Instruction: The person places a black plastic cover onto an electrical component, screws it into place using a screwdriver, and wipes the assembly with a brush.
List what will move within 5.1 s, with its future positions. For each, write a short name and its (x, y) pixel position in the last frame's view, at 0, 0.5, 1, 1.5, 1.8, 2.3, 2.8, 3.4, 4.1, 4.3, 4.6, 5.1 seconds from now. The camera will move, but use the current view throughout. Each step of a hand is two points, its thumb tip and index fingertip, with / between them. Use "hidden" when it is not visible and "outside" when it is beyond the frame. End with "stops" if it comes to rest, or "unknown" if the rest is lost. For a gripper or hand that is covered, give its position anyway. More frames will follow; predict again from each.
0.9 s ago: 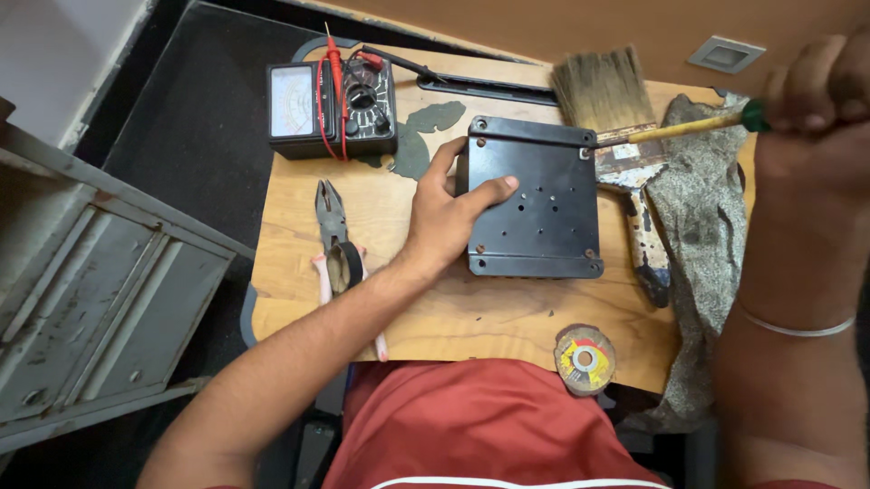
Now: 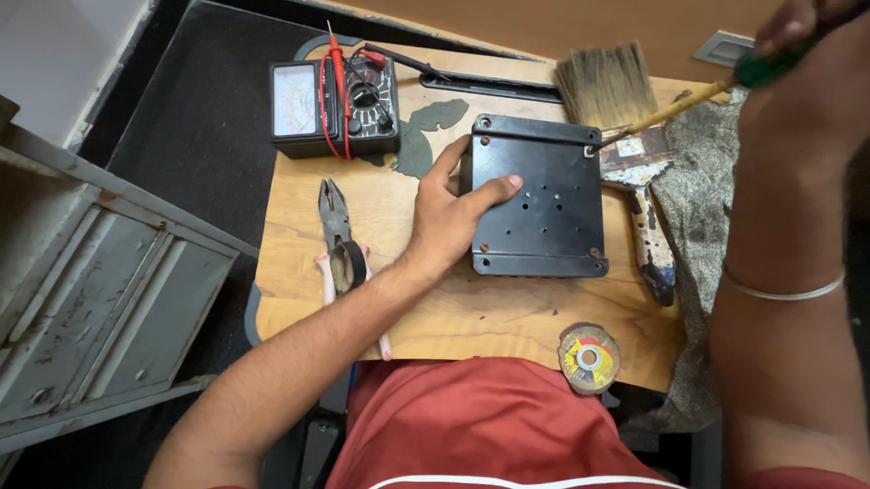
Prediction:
screwdriver with green handle and yellow shaft: (725, 84) (698, 74) (688, 78) (700, 81) (708, 90) (782, 107) (698, 140) (646, 144) (663, 130) (636, 139) (616, 143) (640, 136)
right hand: outside/(826, 71) outside/(815, 2) outside/(812, 51) outside/(808, 61) outside/(837, 56) outside outside/(858, 93) outside/(817, 59) outside/(766, 95) outside/(734, 65) (755, 14)/(761, 76) outside/(790, 87)

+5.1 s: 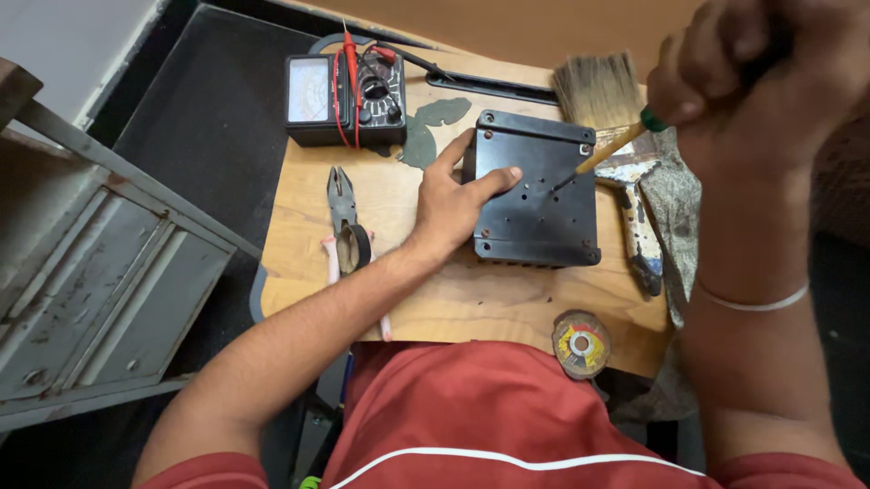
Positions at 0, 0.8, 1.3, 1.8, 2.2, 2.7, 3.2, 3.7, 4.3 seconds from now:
screwdriver with green handle and yellow shaft: (638, 128) (649, 131) (629, 126) (638, 130) (620, 150) (642, 132) (639, 119) stops
right hand: outside/(770, 84) (829, 6)/(767, 77) (758, 30)/(757, 69) outside/(739, 82) (812, 45)/(748, 126) (784, 19)/(738, 64) (832, 9)/(749, 84) (834, 10)/(754, 73) (835, 17)/(751, 76)

